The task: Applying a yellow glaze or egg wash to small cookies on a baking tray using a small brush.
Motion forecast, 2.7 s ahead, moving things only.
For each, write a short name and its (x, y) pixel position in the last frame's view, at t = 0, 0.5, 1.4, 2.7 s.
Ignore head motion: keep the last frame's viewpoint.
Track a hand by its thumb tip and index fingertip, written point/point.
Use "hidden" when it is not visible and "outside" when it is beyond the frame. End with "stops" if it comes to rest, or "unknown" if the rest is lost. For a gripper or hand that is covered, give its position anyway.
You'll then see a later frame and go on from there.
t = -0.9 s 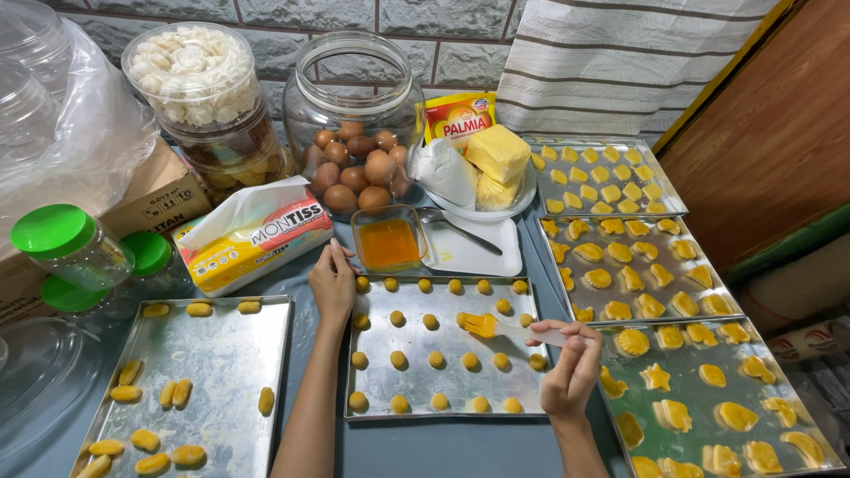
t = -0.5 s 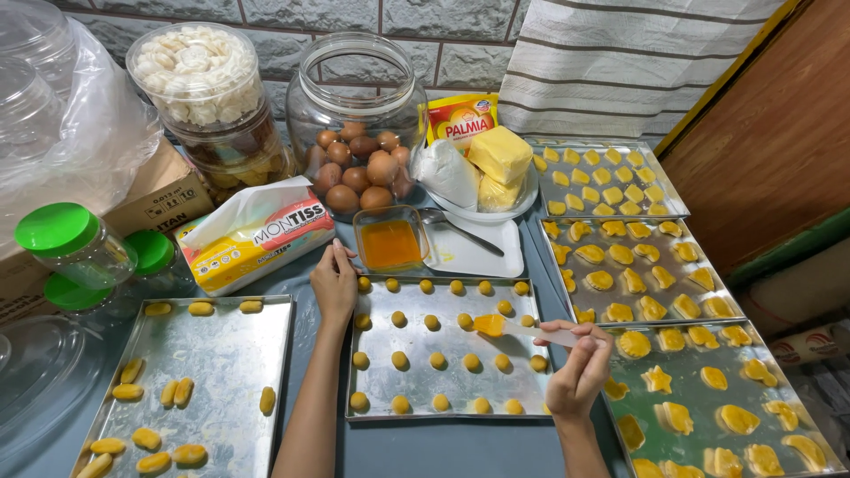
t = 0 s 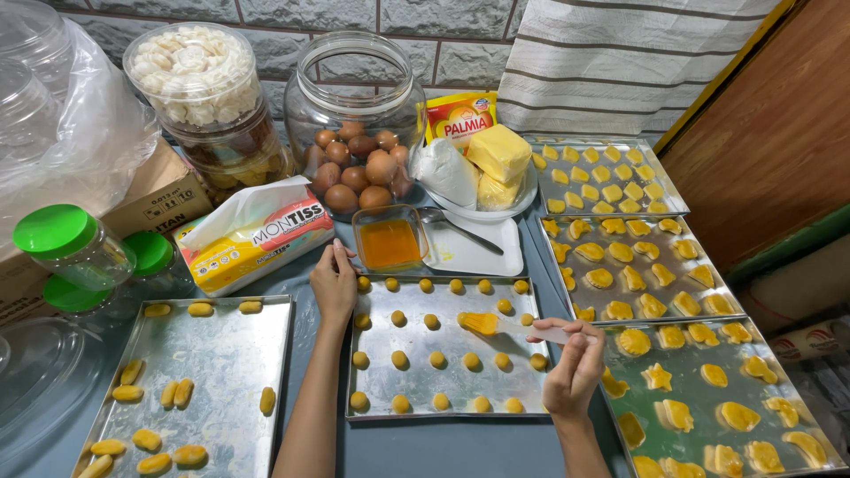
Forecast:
pastry brush with yellow bristles: (514, 328) (510, 331) (500, 331) (428, 261)
right hand: (579, 336)/(565, 336) (566, 347)/(556, 346) (539, 353)/(535, 344) (452, 263)/(452, 266)

